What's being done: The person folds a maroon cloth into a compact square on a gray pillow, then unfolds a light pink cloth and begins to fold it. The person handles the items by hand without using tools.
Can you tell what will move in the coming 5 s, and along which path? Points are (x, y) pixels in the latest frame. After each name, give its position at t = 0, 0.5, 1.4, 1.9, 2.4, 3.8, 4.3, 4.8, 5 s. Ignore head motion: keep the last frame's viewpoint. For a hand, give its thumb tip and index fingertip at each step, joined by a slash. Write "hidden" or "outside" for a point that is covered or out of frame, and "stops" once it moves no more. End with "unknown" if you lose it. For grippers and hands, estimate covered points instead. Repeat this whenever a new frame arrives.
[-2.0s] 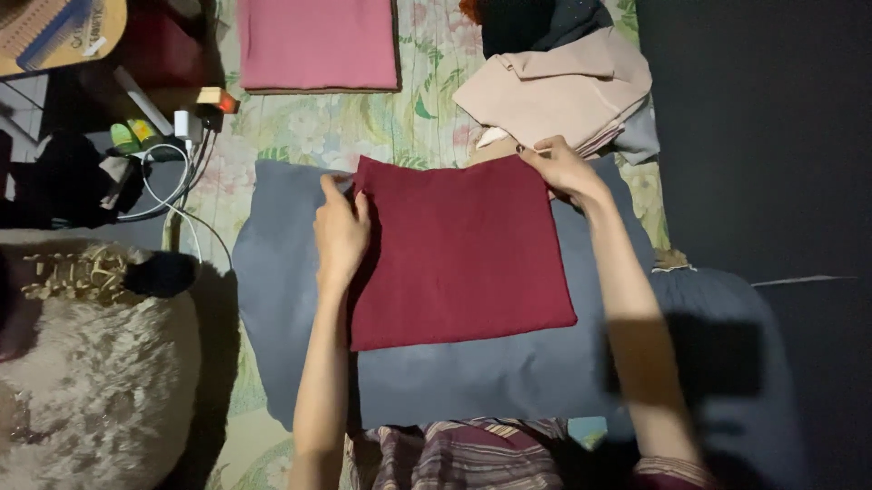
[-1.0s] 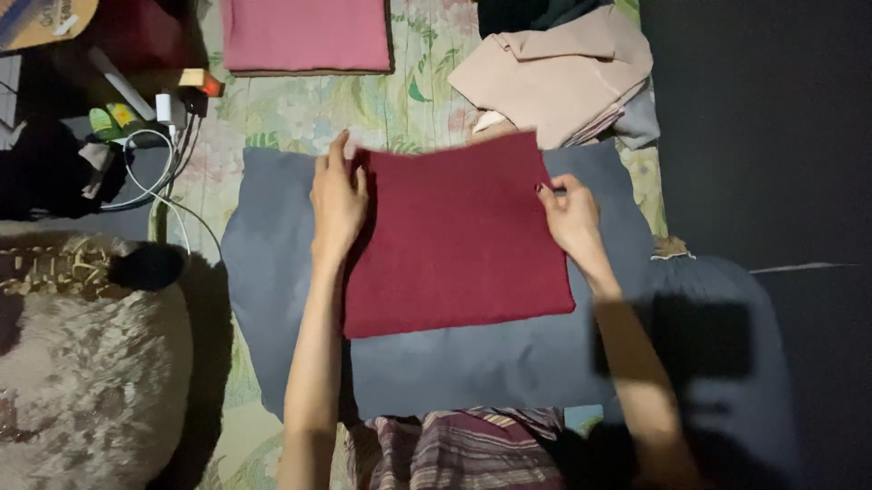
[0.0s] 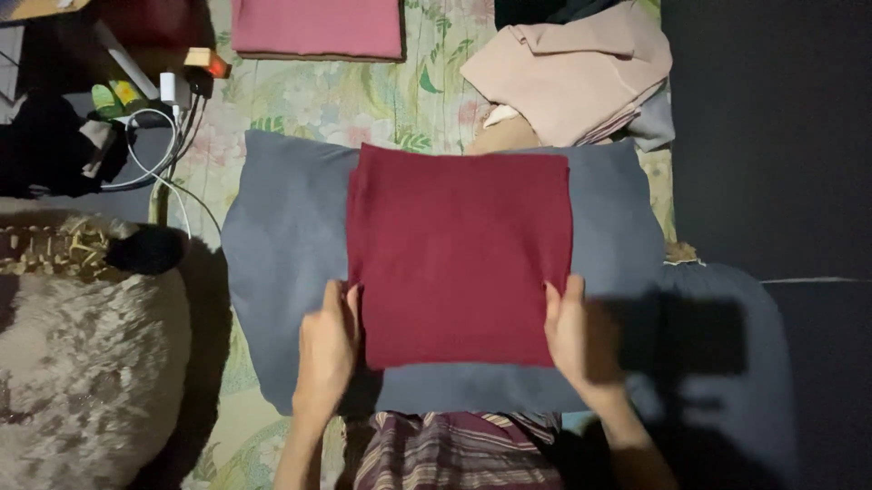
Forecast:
maroon cloth: (459, 259) (460, 269) (460, 259) (460, 261) (463, 260) (458, 264) (458, 273) (466, 203) (503, 63)
left hand: (358, 291)/(350, 302) (355, 169)/(356, 160) (357, 143)/(341, 143) (366, 163)/(343, 149) (385, 178)/(385, 157) (450, 244)/(442, 203) (328, 176)/(319, 205) (375, 123)/(336, 95) (341, 17)/outside
right hand: (547, 286)/(561, 298) (572, 187)/(572, 181) (563, 159)/(568, 153) (558, 167)/(566, 172) (504, 196)/(525, 172) (465, 238)/(463, 204) (580, 170)/(578, 184) (549, 119)/(557, 108) (642, 45)/outside

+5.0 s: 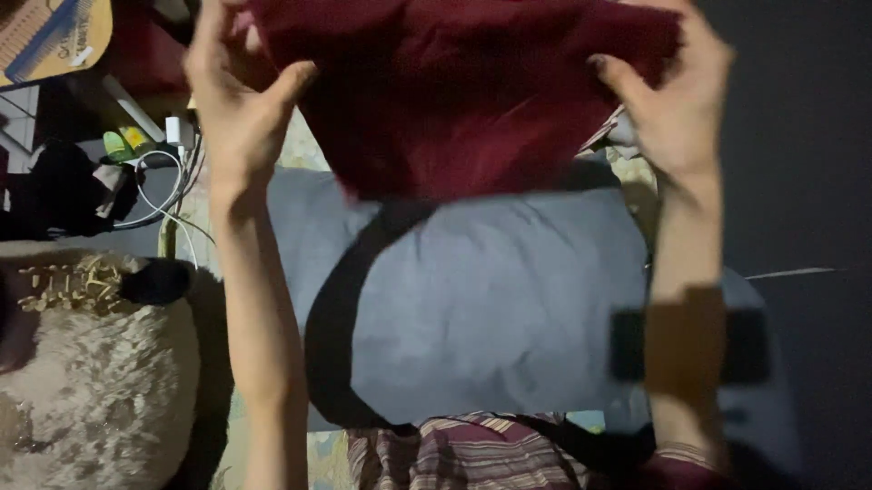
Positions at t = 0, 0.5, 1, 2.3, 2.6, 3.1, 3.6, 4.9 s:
maroon cloth: (461, 88) (452, 223) (454, 222) (454, 219) (456, 219) (454, 222) (454, 226) (457, 266)
left hand: (318, 59)/(279, 17) (344, 279)/(362, 286) (361, 257)/(373, 249) (381, 280)/(374, 265) (369, 276)/(374, 262) (360, 275)/(368, 271) (361, 292)/(367, 279) (351, 167)/(333, 139)
right hand: (591, 63)/(616, 22) (572, 266)/(539, 276) (530, 262)/(521, 245) (527, 276)/(530, 253) (542, 271)/(541, 261) (535, 291)/(536, 285) (530, 302)/(534, 289) (555, 162)/(561, 140)

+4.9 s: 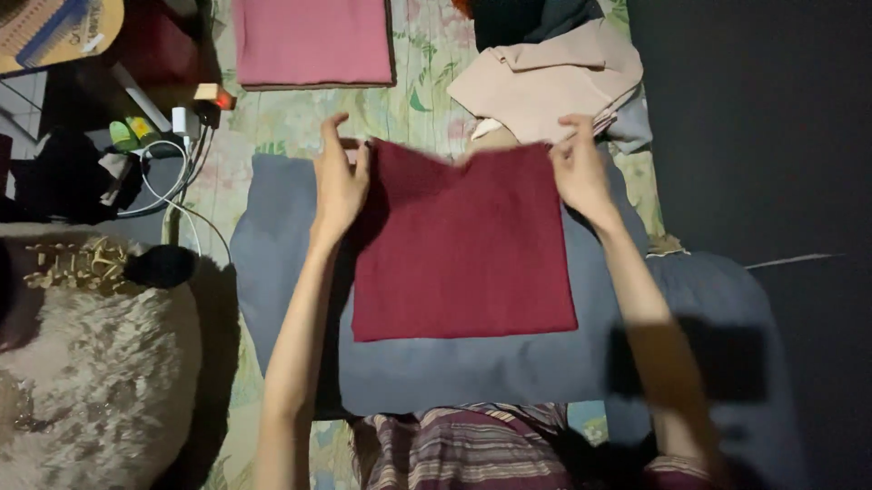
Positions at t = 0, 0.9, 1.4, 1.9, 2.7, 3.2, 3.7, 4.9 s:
maroon cloth: (463, 245) (462, 241) (462, 244) (461, 242) (465, 245) (464, 248) (463, 251) (469, 184)
left hand: (361, 147)/(344, 119) (372, 261)/(360, 281) (464, 279)/(464, 248) (399, 253)/(377, 218) (450, 228)/(444, 202) (499, 227)/(504, 189) (425, 186)/(413, 179) (382, 102)/(377, 98)
right hand: (559, 146)/(565, 124) (555, 253)/(567, 236) (470, 271)/(459, 233) (529, 253)/(544, 216) (493, 182)/(496, 166) (512, 182)/(509, 165) (509, 180)/(507, 167) (538, 102)/(558, 99)

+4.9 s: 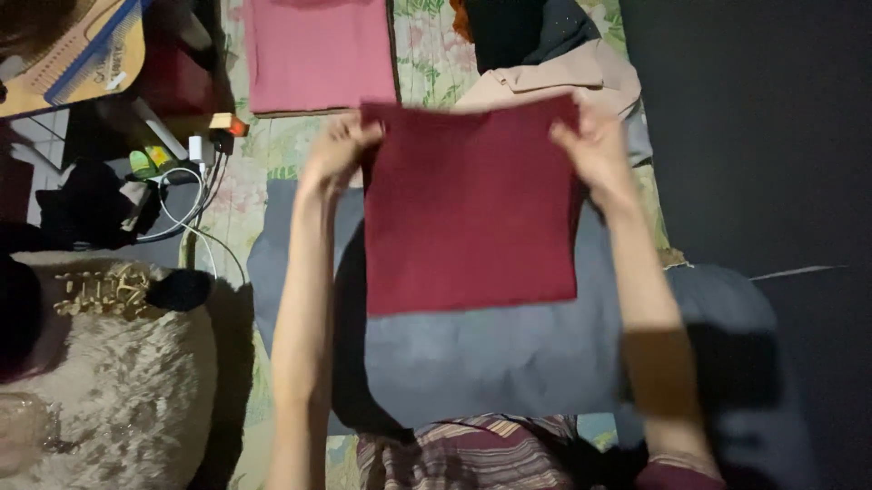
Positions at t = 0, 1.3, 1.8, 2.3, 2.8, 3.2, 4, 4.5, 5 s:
maroon cloth: (473, 207) (468, 218) (468, 216) (474, 215) (469, 211) (469, 215) (470, 215) (477, 206) (495, 221)
left hand: (388, 132)/(383, 127) (390, 266)/(412, 250) (394, 241)/(399, 232) (388, 242)/(397, 233) (378, 254)/(391, 247) (389, 277)/(397, 261) (385, 276)/(400, 259) (374, 240)/(378, 226) (267, 167)/(257, 150)
right hand: (536, 128)/(555, 126) (526, 274)/(521, 252) (509, 245)/(509, 220) (483, 233)/(473, 218) (555, 236)/(538, 212) (568, 265)/(546, 234) (553, 278)/(533, 245) (562, 230)/(555, 208) (740, 169)/(765, 105)

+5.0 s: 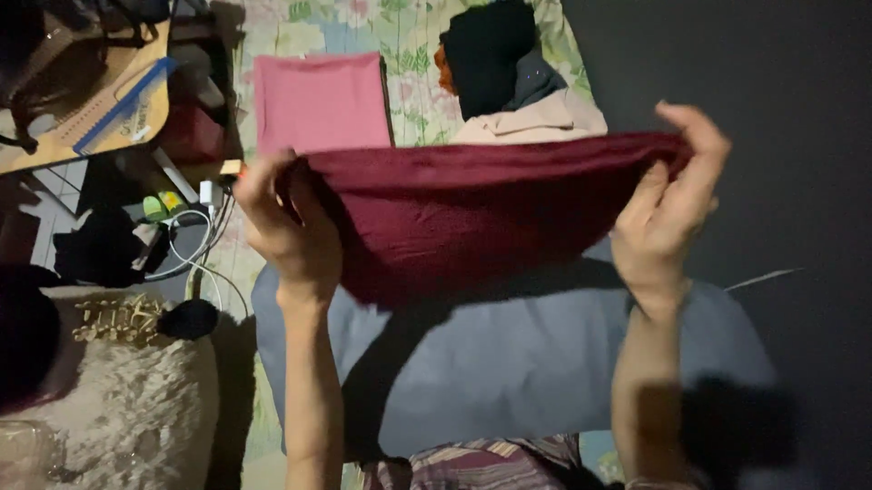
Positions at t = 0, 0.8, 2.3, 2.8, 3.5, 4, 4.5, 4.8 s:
maroon cloth: (477, 211) (466, 284) (475, 275) (471, 275) (478, 276) (474, 282) stops
left hand: (295, 178)/(289, 163) (449, 253)/(454, 225) (523, 202)/(524, 189) (530, 202)/(534, 198) (508, 213)/(511, 199) (413, 238)/(403, 226) (392, 219)/(371, 230) (401, 229)/(391, 218)
right hand: (659, 162)/(664, 114) (461, 269)/(458, 240) (534, 230)/(549, 213) (551, 275)/(557, 288) (508, 270)/(506, 253) (523, 235)/(532, 216) (506, 192)/(538, 209) (505, 206)/(524, 214)

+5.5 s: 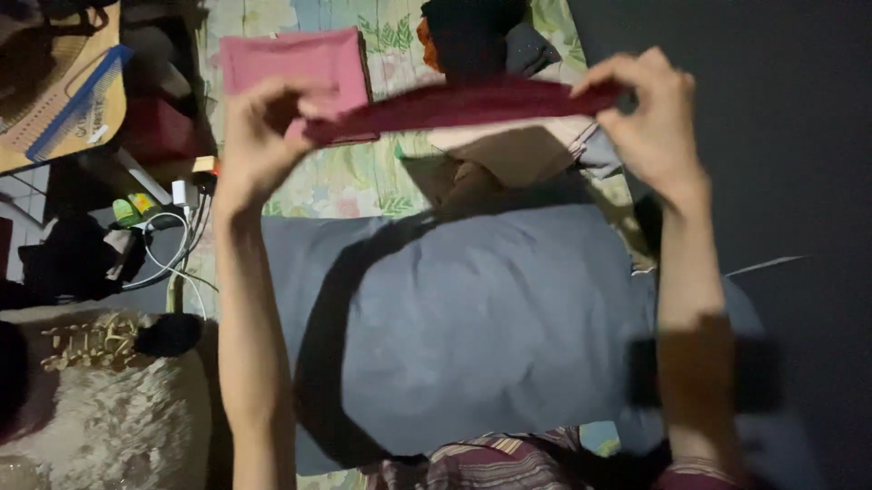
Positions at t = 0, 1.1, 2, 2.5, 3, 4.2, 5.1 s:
maroon cloth: (463, 106) (448, 269) (448, 271) (449, 264) (428, 134) (432, 266) (294, 15)
left hand: (333, 121)/(337, 98) (363, 345)/(373, 348) (363, 264)/(349, 243) (386, 214)/(359, 217) (302, 112)/(291, 111) (354, 204)/(350, 225) (197, 20)/(196, 0)
right hand: (604, 114)/(573, 91) (524, 338)/(499, 325) (532, 251)/(536, 230) (482, 195)/(500, 199) (548, 116)/(559, 97) (477, 199)/(499, 207) (397, 27)/(388, 4)

